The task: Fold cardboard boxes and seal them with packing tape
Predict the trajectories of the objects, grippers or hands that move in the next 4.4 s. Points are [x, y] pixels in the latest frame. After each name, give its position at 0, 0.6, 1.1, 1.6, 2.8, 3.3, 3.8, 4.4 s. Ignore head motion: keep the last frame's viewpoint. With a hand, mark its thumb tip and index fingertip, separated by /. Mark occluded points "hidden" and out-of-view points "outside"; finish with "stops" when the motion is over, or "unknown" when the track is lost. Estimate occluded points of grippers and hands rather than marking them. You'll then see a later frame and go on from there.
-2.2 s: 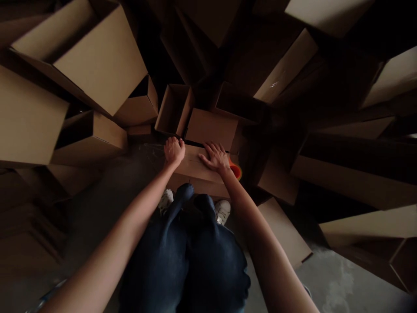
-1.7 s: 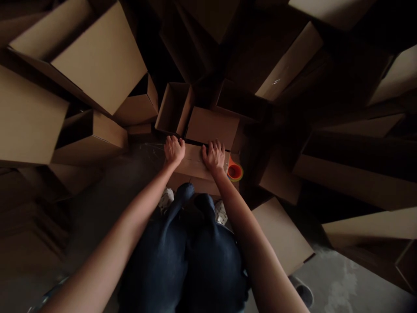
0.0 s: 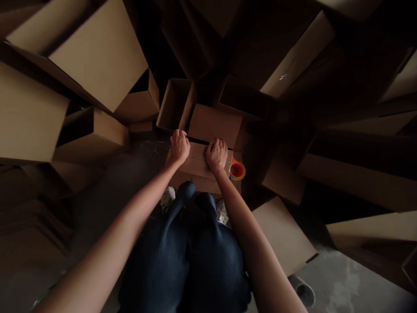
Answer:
open-top brown cardboard box: [198, 162] [205, 161] [205, 160] [204, 162] [211, 149] [208, 158] [204, 159] [210, 158]
left hand: [184, 137]/[186, 136] [186, 137]/[186, 136] [187, 137]/[188, 136] [187, 137]/[188, 136] [160, 136]/[175, 137] unknown
right hand: [212, 142]/[212, 141] [237, 140]/[236, 132] [233, 139]/[230, 139] [232, 146]/[230, 141] [273, 158]/[252, 151] [239, 166]/[240, 160] [233, 165]/[235, 158] [244, 168]/[241, 179]

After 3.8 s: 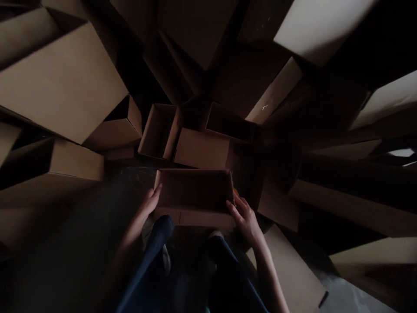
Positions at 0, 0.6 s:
left hand: [163, 183]/[159, 192] [158, 179]/[164, 184]
right hand: [228, 202]/[228, 190] [240, 204]/[238, 215]

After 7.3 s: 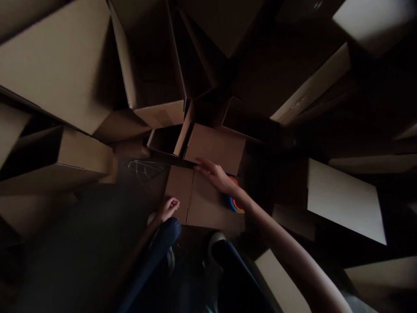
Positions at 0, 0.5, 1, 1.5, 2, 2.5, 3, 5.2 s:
left hand: [179, 202]/[178, 203] [173, 203]/[166, 198] [178, 202]/[173, 199] [174, 196]/[170, 197] [171, 185]/[168, 185] [171, 184]/[168, 184] [168, 189]/[164, 189] [170, 190]/[163, 187]
right hand: [198, 167]/[193, 158] [233, 220]/[247, 214] [251, 206]/[242, 203] [242, 203]/[235, 202] [239, 200]/[234, 201] [246, 187]/[253, 184] [232, 167]/[234, 153] unknown

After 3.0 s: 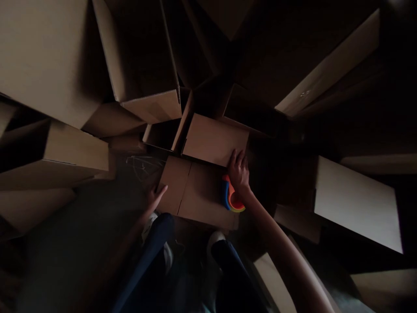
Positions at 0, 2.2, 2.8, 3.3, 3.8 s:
orange and blue tape dispenser: [233, 197] [233, 197] [233, 197] [233, 197] [237, 188]

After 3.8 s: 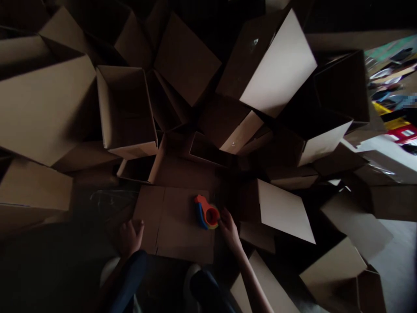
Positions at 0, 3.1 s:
flattened cardboard box: [173, 223] [168, 210]
orange and blue tape dispenser: [207, 213] [199, 195]
left hand: [142, 222]/[134, 220] [170, 257]/[172, 259]
right hand: [217, 218]/[222, 209] [196, 212]/[200, 196]

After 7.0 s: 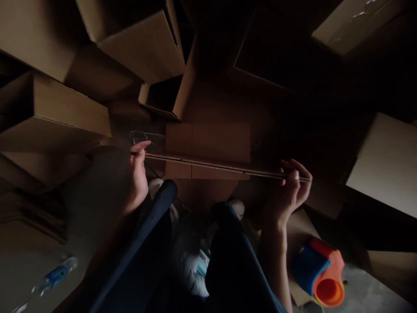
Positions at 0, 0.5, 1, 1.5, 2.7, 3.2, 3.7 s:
flattened cardboard box: [218, 166] [217, 166] [209, 164] [207, 164] [208, 175] [206, 168] [197, 174]
left hand: [140, 150]/[148, 145] [140, 150]/[148, 147] [141, 148]/[145, 145] [146, 145]/[143, 147] [149, 161]/[146, 162] [151, 155]/[150, 161] [156, 179]/[153, 172]
right hand: [295, 172]/[292, 161] [294, 174]/[288, 165] [294, 175]/[288, 166] [276, 182]/[281, 168] [262, 179]/[274, 188] [267, 170]/[286, 173] [260, 169]/[271, 174]

